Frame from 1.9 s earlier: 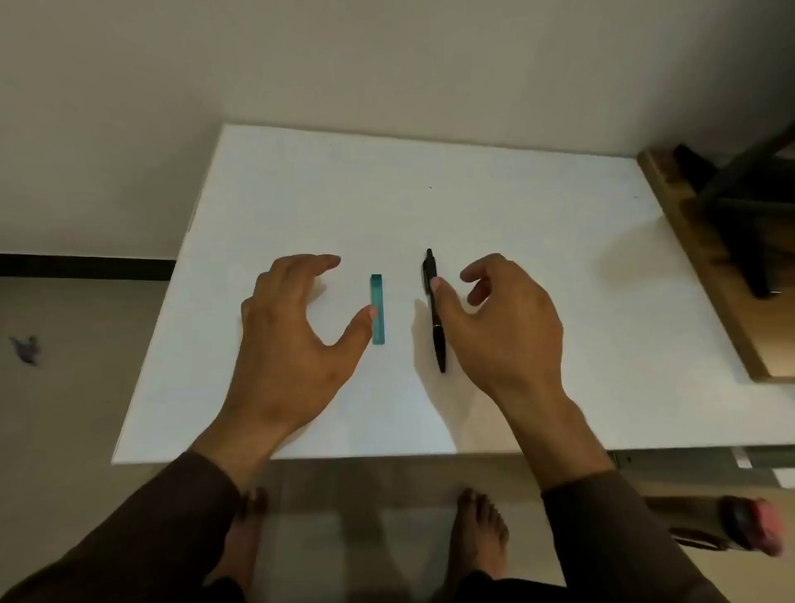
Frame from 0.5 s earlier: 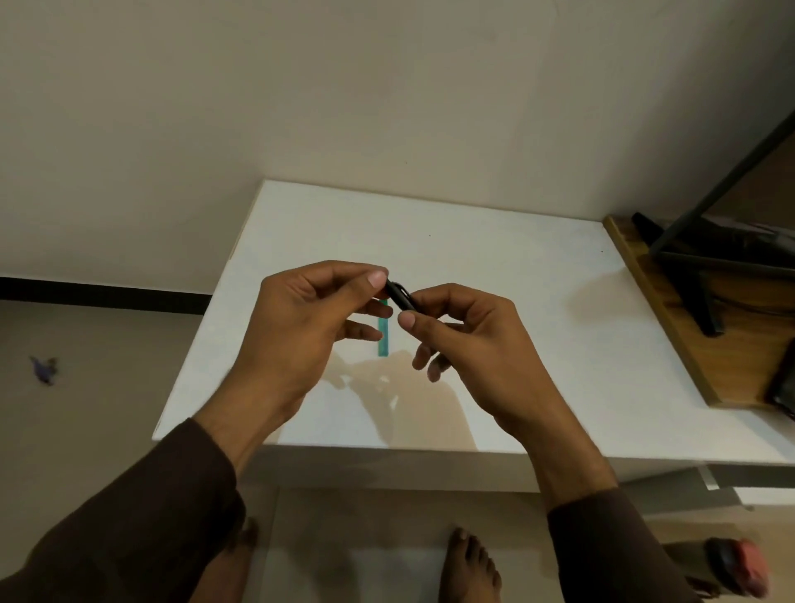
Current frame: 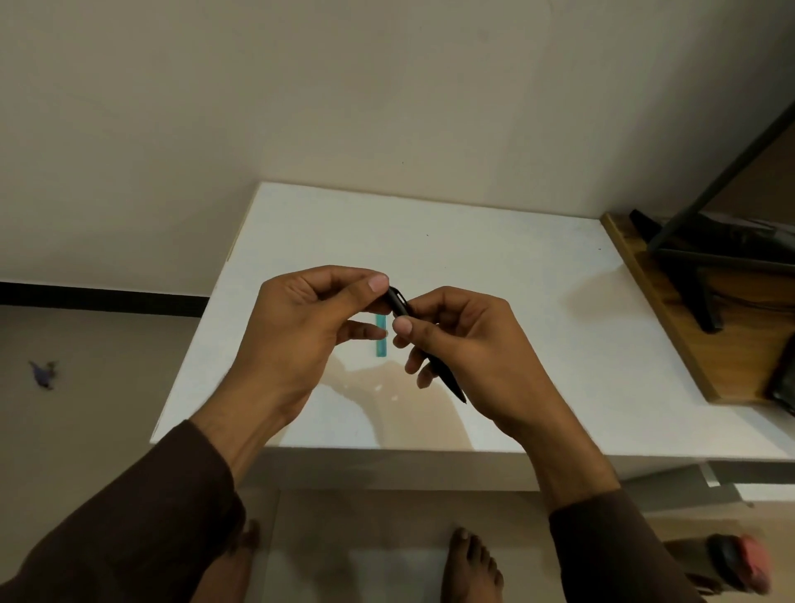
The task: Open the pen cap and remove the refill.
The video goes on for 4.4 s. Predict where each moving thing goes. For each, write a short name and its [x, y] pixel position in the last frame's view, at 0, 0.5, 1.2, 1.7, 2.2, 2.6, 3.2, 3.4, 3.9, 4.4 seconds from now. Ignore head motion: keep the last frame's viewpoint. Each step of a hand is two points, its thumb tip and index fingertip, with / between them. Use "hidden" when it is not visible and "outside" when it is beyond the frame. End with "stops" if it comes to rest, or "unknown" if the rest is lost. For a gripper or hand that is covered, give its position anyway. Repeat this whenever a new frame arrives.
black mechanical pencil: [427, 344] [441, 338] [494, 325] [491, 330] [401, 341] [399, 347] [374, 342] [371, 346] [366, 352] [388, 358]
small black pencil cap: [388, 287] hidden hidden [427, 362] stops
tiny gray eraser plug: hidden [403, 277] [470, 256] [468, 264] [442, 277] hidden hidden hidden [450, 356] [450, 356]
left hand: [373, 280]/[382, 277] [328, 312]/[337, 311] [437, 350]/[432, 349] [398, 296]/[401, 297] [412, 333]/[424, 322] [409, 340]/[423, 327] [387, 333]/[395, 324] [387, 336]/[390, 327] [380, 336]/[377, 330] [400, 326]/[392, 336]
right hand: [404, 321]/[399, 319] [419, 319]/[419, 315] [476, 294]/[477, 292] [476, 300]/[473, 296] [444, 290]/[442, 288] [456, 288]/[447, 291] [481, 313]/[471, 319] [455, 351]/[455, 358] [478, 319]/[474, 333] [381, 355]/[391, 376]

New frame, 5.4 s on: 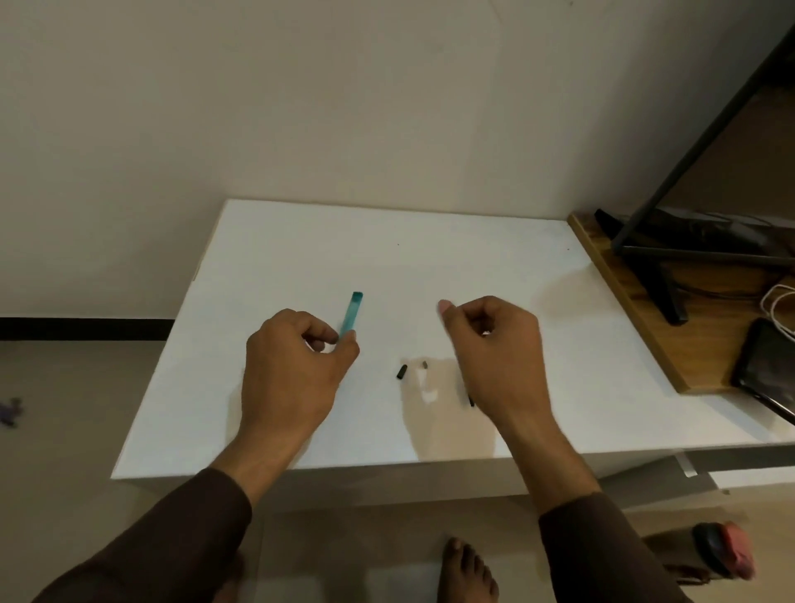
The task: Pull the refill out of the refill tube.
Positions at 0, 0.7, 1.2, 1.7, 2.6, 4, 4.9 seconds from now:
translucent teal refill tube: [349, 320] [379, 345] [387, 344] [410, 337] [403, 319] [408, 325] [393, 320]
small teal tube cap: [358, 296] [359, 307] [324, 313] [331, 360] hidden hidden hidden
thin pencil lead refill: hidden hidden hidden hidden hidden [375, 325] [356, 297]
left hand: [351, 330]/[334, 341] [349, 293]/[361, 291] [323, 300]/[326, 302] [330, 344]/[333, 350] [354, 325]/[371, 320] [357, 330]/[371, 328] [333, 285]/[342, 296]
right hand: [447, 301]/[447, 325] [373, 322]/[359, 327] [375, 325]/[370, 331] [402, 316]/[396, 323] [393, 320]/[384, 307] stops

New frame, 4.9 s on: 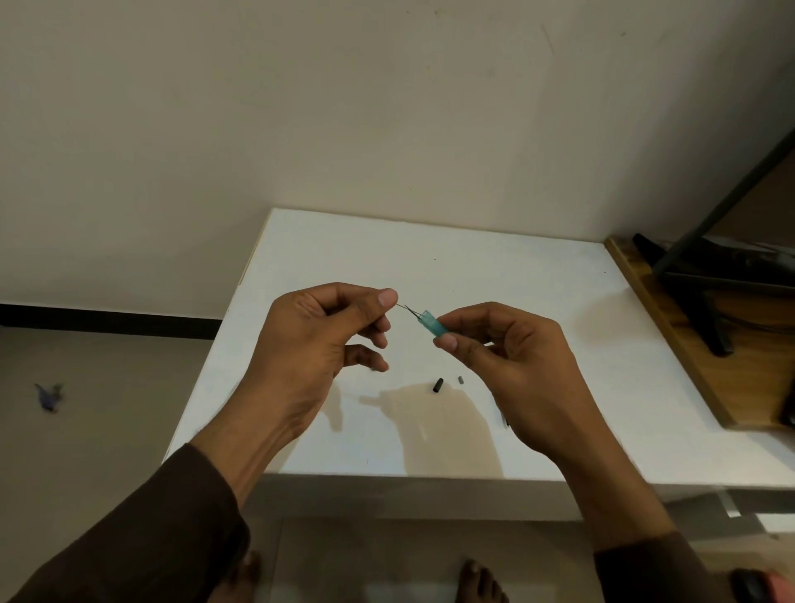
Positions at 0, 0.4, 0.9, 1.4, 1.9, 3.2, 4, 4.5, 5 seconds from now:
translucent teal refill tube: [443, 334] [438, 343] [435, 330] [372, 308] [329, 313] [375, 330] [384, 327] [354, 366] [350, 361]
small teal tube cap: hidden [375, 366] [375, 366] [375, 366] [373, 360] [402, 308] [411, 297] [375, 340] [370, 340]
thin pencil lead refill: [409, 310] [403, 298] [438, 367] [379, 344] [338, 349] [370, 370] [348, 368] [316, 362] [328, 369]
left hand: [389, 298]/[393, 308] [382, 289]/[387, 299] [422, 343]/[432, 343] [365, 322]/[370, 324] [322, 329]/[330, 333] [359, 347]/[363, 353] [335, 346]/[344, 354] [305, 339]/[308, 348] [317, 349]/[319, 360]
right hand: [441, 337]/[438, 325] [438, 342]/[435, 331] [443, 331]/[443, 326] [425, 325]/[420, 330] [379, 355]/[370, 348] [411, 306]/[406, 297] [410, 305]/[408, 312] [381, 336]/[380, 348] [465, 318]/[462, 326]

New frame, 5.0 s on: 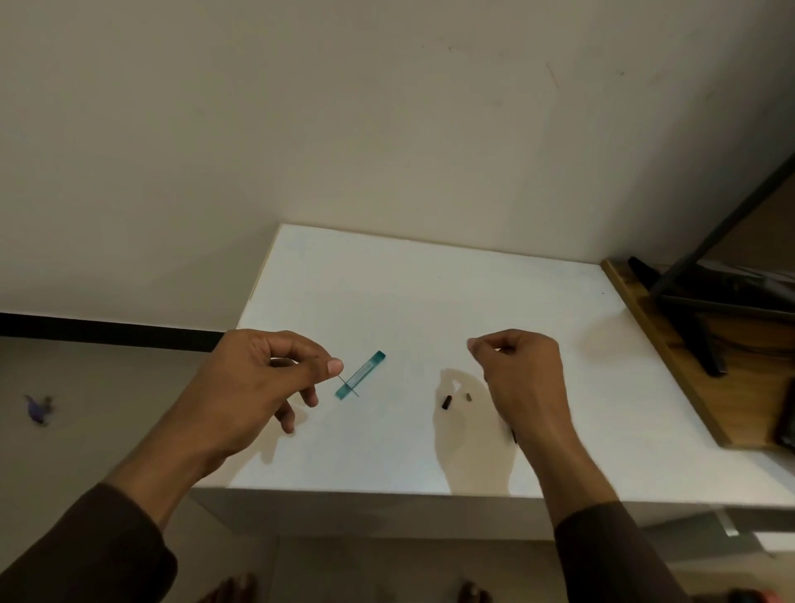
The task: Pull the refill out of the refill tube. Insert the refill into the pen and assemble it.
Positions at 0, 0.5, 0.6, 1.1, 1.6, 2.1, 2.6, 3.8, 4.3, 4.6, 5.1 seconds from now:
black mechanical pencil: [513, 433] [513, 433] [513, 433] [513, 433] [513, 433] [513, 433] [507, 390] [405, 349] [417, 354] stops
thin pencil lead refill: [347, 384] [362, 382] [368, 382] [379, 385] [454, 343] [608, 349] [618, 347] [504, 283] [494, 293] [493, 295] [483, 300]
left hand: [337, 364]/[336, 375] [355, 352]/[349, 376] [361, 353]/[355, 375] [372, 362]/[370, 380] [365, 341]/[362, 365] [512, 376]/[506, 382] [516, 368]/[497, 375] [426, 340]/[419, 329] [435, 347]/[431, 335] stops
right hand: [474, 335]/[472, 344] [510, 346]/[510, 353] [484, 342]/[484, 347] [372, 387]/[377, 381] [454, 349]/[447, 343] [610, 349]/[611, 345] [621, 348]/[627, 339] [525, 284]/[531, 277] [513, 288]/[519, 282] [510, 290]/[520, 284] [503, 294]/[513, 286]

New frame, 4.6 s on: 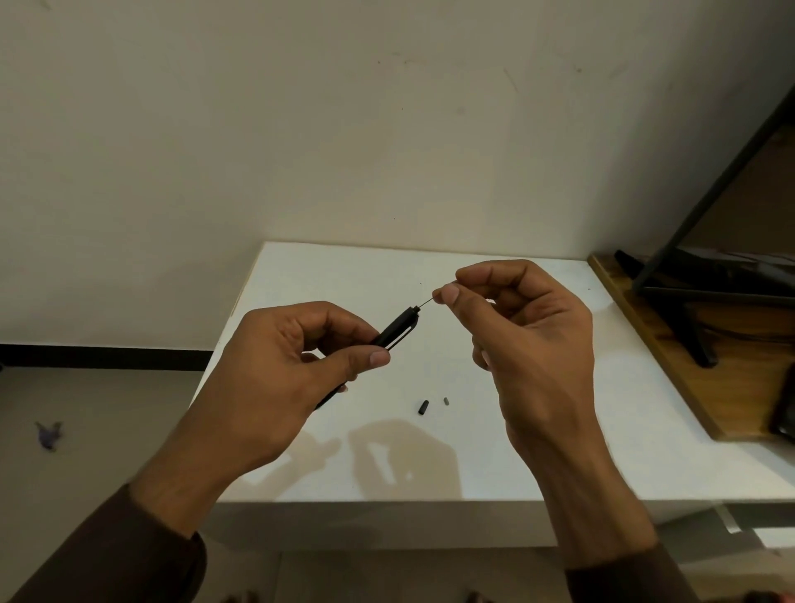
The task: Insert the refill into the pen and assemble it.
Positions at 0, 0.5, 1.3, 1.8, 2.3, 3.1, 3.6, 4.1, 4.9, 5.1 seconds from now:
black mechanical pencil: [365, 359] [364, 361] [365, 358] [360, 359] [348, 361] [336, 350] [357, 367] [356, 366] [363, 378] [369, 383]
tiny gray eraser plug: [446, 402] [446, 402] [446, 402] [446, 402] [446, 402] [426, 347] [407, 296] [410, 303] [403, 304] [402, 304]
left hand: [381, 354]/[383, 338] [381, 354]/[381, 340] [383, 353]/[382, 343] [377, 346]/[377, 338] [368, 346]/[366, 337] [357, 334]/[354, 323] [376, 353]/[376, 340] [377, 353]/[377, 342] [388, 365]/[386, 353] [393, 370]/[391, 354]
right hand: [452, 292]/[461, 285] [447, 296]/[456, 288] [437, 305]/[434, 298] [429, 309]/[420, 295] [454, 326]/[451, 327] [443, 352]/[442, 353] [426, 292]/[417, 292] [424, 298]/[415, 301] [420, 330]/[406, 321] [421, 341]/[408, 321]

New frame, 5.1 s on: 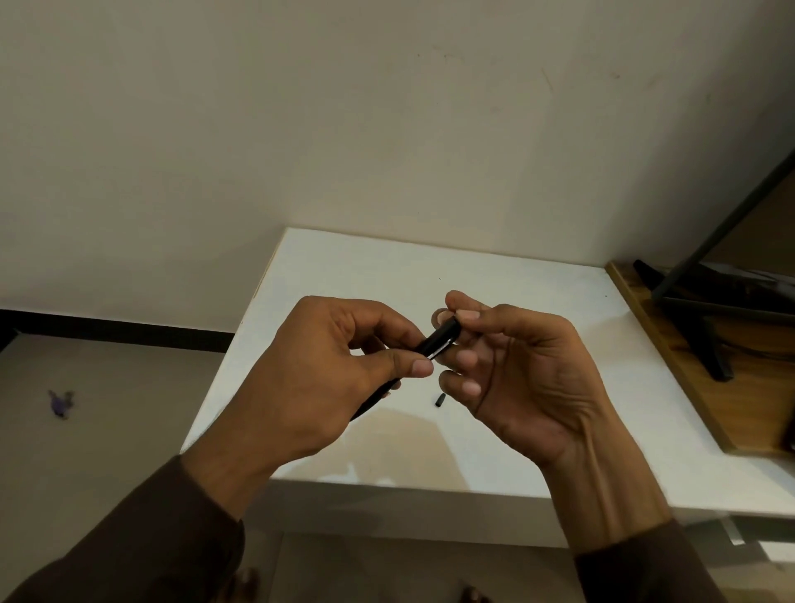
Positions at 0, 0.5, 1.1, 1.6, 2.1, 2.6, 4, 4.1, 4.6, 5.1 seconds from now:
black mechanical pencil: [402, 369] [385, 360] [375, 348] [383, 356] [390, 356] [389, 354] [393, 351] [393, 353] [405, 336] [504, 335]
small black pencil cap: [440, 400] [440, 400] [451, 351] [463, 301] [452, 288] [449, 286] [443, 294] [443, 298] [469, 275] [569, 283]
tiny gray eraser plug: [441, 295] [437, 295] [423, 280] [436, 291] [446, 295] hidden hidden hidden hidden hidden
left hand: [426, 358]/[425, 342] [408, 347]/[409, 332] [393, 336]/[393, 323] [403, 342]/[407, 329] [411, 339]/[415, 329] [411, 340]/[412, 329] [407, 341]/[411, 330] [406, 343]/[410, 332] [413, 330]/[412, 314] [389, 313]/[394, 321]
right hand: [458, 331]/[447, 312] [470, 299]/[449, 302] [447, 398]/[449, 401] [475, 296]/[462, 287] [465, 283]/[457, 278] [464, 283]/[455, 277] [447, 288]/[412, 311] [447, 291]/[412, 313] [438, 297]/[411, 304] [569, 276]/[527, 311]

